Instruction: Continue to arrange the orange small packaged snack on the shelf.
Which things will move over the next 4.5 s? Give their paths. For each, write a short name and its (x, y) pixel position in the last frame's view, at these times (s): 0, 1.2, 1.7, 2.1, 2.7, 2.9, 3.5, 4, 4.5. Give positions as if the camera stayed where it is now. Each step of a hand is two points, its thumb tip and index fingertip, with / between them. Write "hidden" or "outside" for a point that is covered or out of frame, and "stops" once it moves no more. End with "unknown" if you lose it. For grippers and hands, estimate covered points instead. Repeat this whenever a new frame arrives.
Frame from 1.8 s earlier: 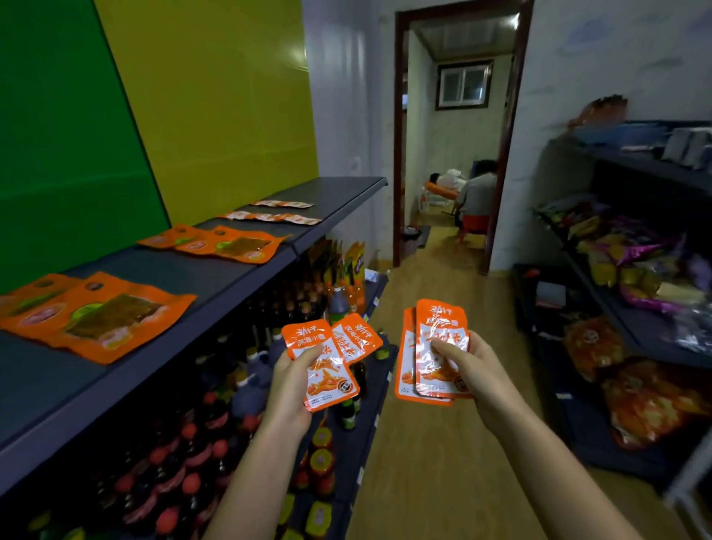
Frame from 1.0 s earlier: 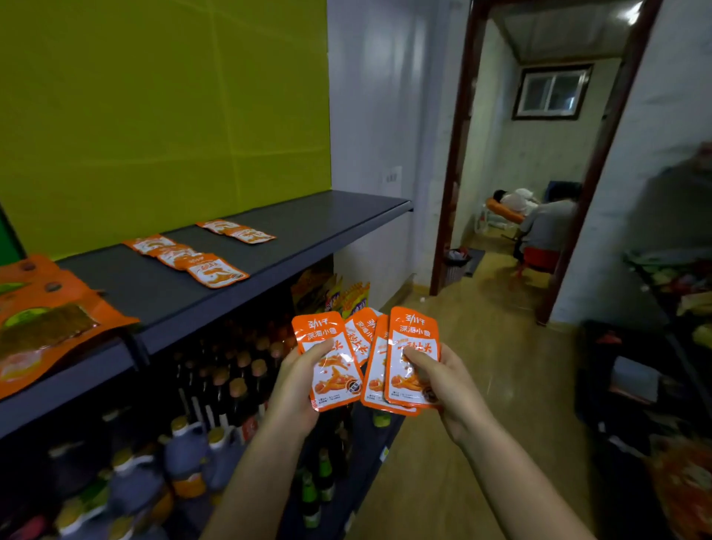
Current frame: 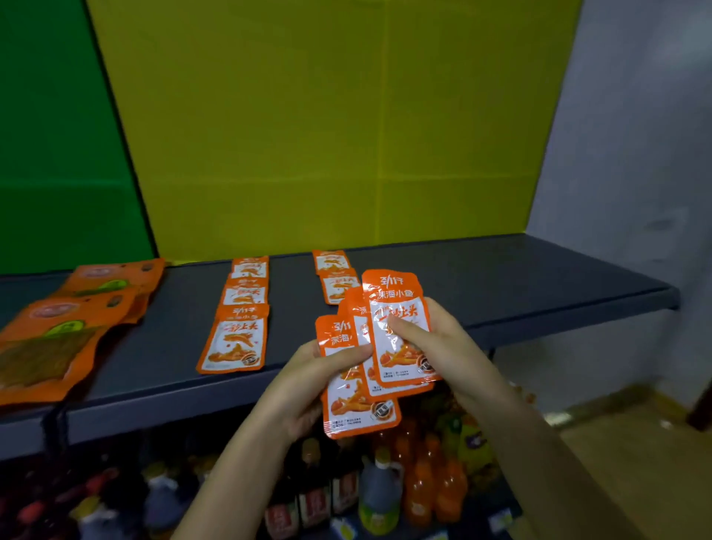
small orange snack packet: (398, 326) (349, 319) (362, 318) stops
small orange snack packet: (362, 334) (278, 306) (347, 273) (418, 238) (399, 256) stops
small orange snack packet: (354, 381) (266, 349) (348, 309) (416, 251) (381, 235) (380, 237) (404, 239) (451, 223) (444, 265)
small orange snack packet: hidden hidden hidden (417, 220) (389, 209) (388, 210) (407, 213) (410, 228) (421, 250)
left hand: (374, 352)/(378, 344) (268, 313)/(264, 310) (341, 283)/(337, 278) (391, 242)/(395, 246) (360, 231)/(360, 238) (360, 232)/(361, 239) (383, 234)/(382, 240) (372, 225)/(384, 230) (390, 256)/(393, 261)
right hand: (388, 311)/(390, 300) (346, 304)/(366, 303) (369, 252)/(370, 283) (422, 235)/(428, 238) (406, 247)/(414, 249) (403, 245)/(412, 248) (401, 218)/(393, 239) (432, 232)/(440, 228) (429, 268)/(435, 268)

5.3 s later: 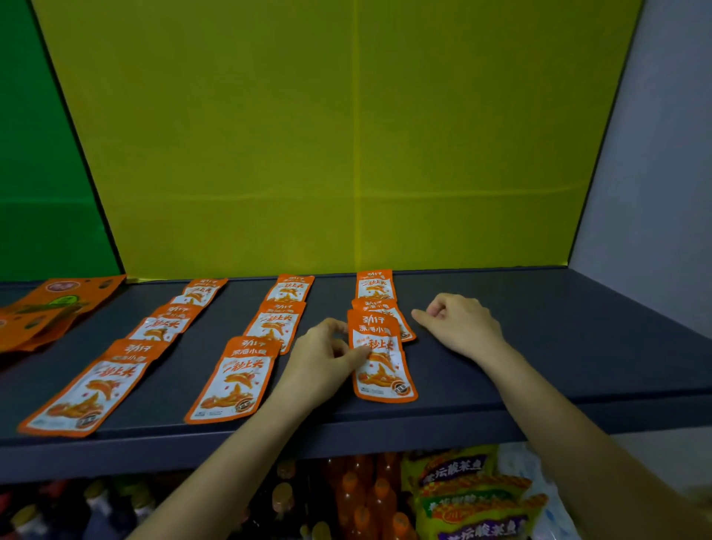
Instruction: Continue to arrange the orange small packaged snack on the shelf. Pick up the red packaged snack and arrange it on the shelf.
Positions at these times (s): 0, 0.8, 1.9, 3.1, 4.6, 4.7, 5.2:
small orange snack packet: (379, 356) (394, 359) (304, 377) hidden hidden hidden hidden
left hand: (369, 340)/(355, 327) (384, 341)/(354, 314) outside unknown
right hand: (411, 305)/(425, 314) (415, 320)/(414, 321) outside unknown

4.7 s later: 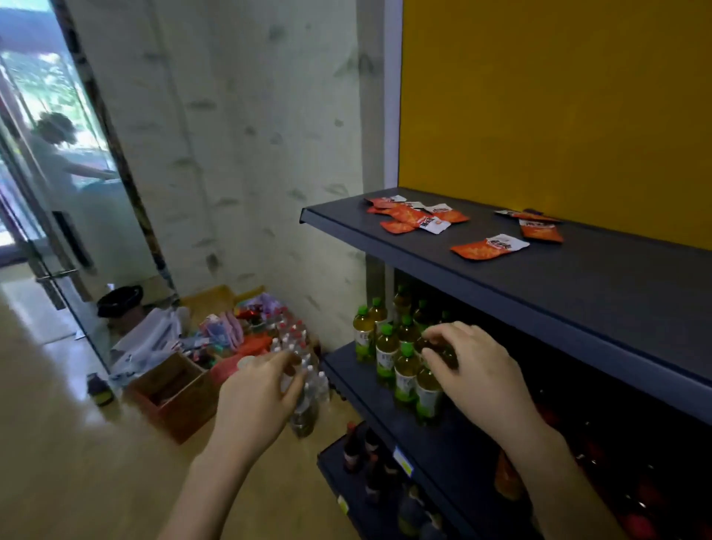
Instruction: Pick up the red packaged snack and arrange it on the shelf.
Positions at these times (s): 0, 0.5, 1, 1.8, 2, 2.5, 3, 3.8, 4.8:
red and white snack packet: (489, 247) (489, 247) (488, 250) (536, 214) (538, 234) (535, 232) (545, 233) (480, 217) outside
red and white snack packet: (541, 230) (541, 230) (541, 230) (541, 230) (540, 233) (538, 240) (536, 247) (468, 200) outside
red and white snack packet: (419, 219) (419, 219) (426, 222) (407, 228) (409, 230) (406, 226) (415, 213) (448, 212) (546, 290)
red and white snack packet: (398, 226) (398, 226) (398, 226) (418, 217) (421, 217) (419, 214) (426, 193) hidden (574, 233)
red and white snack packet: (447, 213) (447, 213) (447, 213) (447, 213) (447, 213) (447, 213) (447, 213) (462, 220) (580, 327)
left hand: (308, 364)/(303, 358) (356, 241)/(354, 240) (418, 219)/(424, 204) (413, 221)/(399, 214) (414, 223)/(400, 213) (414, 225)/(408, 216) (428, 202)/(424, 209) (455, 208)/(435, 200) (568, 281)/(588, 271)
right hand: (422, 344)/(419, 332) (460, 240)/(470, 232) (468, 228)/(515, 235) (513, 209)/(533, 216) (523, 224)/(556, 233) (515, 228)/(541, 233) (517, 230)/(539, 232) (462, 204)/(463, 201) outside

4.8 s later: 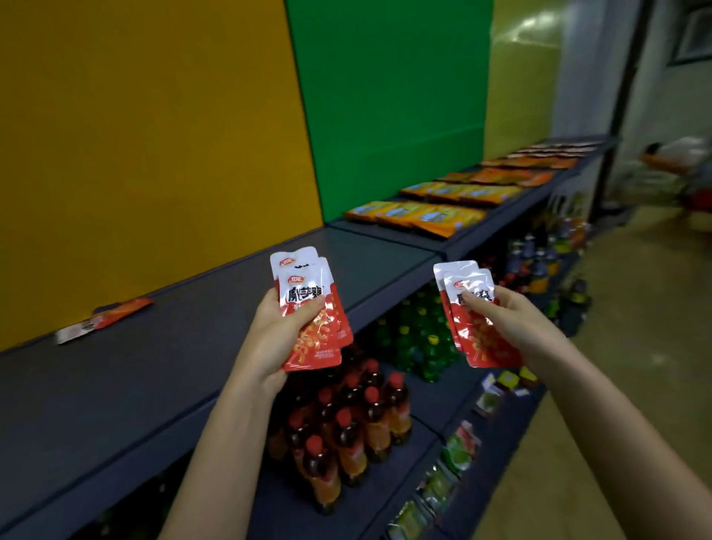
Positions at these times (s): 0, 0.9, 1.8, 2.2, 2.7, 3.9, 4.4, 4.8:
red and white snack packet: (483, 320) outside outside outside (699, 160) (601, 122) (548, 142) (543, 143)
red and white snack packet: (455, 301) outside outside outside (686, 156) (617, 114) (591, 114) (587, 117)
red and white snack packet: (308, 317) (652, 281) (674, 208) (677, 180) (654, 166) (606, 119) (586, 122) (582, 124)
red and white snack packet: (291, 265) (627, 248) (660, 193) hidden hidden hidden hidden hidden
left hand: (323, 295)/(316, 282) (662, 271)/(646, 264) (678, 203)/(673, 199) (677, 175)/(669, 175) (654, 161)/(643, 161) (596, 121)/(586, 123) (575, 122)/(568, 124) (570, 125)/(566, 127)
right hand: (458, 295)/(456, 300) outside outside outside (692, 154)/(687, 157) (595, 116)/(596, 117) (549, 137)/(543, 140) (543, 139)/(541, 142)

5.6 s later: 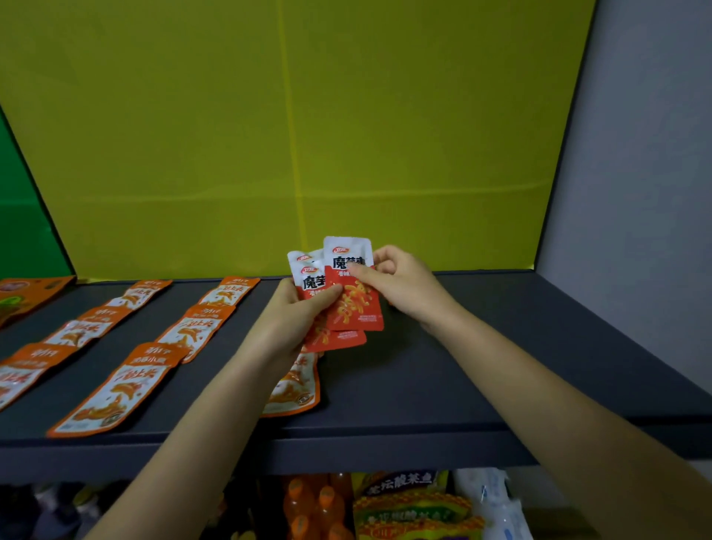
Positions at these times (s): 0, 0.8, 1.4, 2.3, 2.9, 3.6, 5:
red and white snack packet: (354, 284) (412, 326) (410, 319) stops
red and white snack packet: (318, 303) (310, 296) (332, 308) (424, 378) stops
red and white snack packet: hidden hidden hidden (318, 282) (407, 296) (479, 285) (465, 284)
red and white snack packet: hidden hidden hidden (320, 329) (381, 328) (416, 301) (502, 327)
left hand: (343, 283)/(339, 280) (318, 273)/(313, 269) (344, 284)/(335, 283) (321, 276)/(323, 281) (412, 290)/(390, 279) (421, 284)/(414, 283) (505, 312)/(468, 297)
right hand: (344, 264)/(360, 270) (405, 311)/(425, 310) (411, 273)/(414, 289) (421, 330)/(431, 339) (414, 285)/(410, 297) (490, 274)/(495, 290) (556, 293)/(559, 297)

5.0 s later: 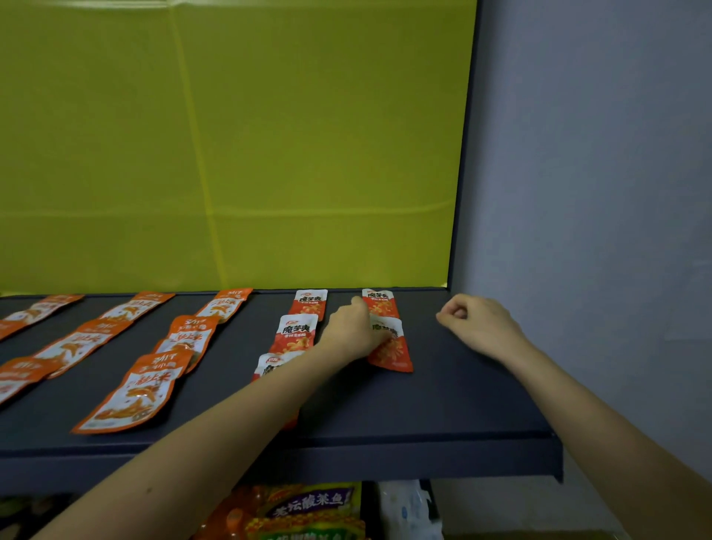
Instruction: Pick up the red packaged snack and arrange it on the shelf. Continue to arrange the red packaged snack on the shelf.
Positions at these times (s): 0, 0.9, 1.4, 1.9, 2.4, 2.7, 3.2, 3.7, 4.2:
left hand: (389, 329)/(360, 313) outside unknown
right hand: (436, 311)/(439, 315) (36, 401)/(40, 395) outside outside unknown

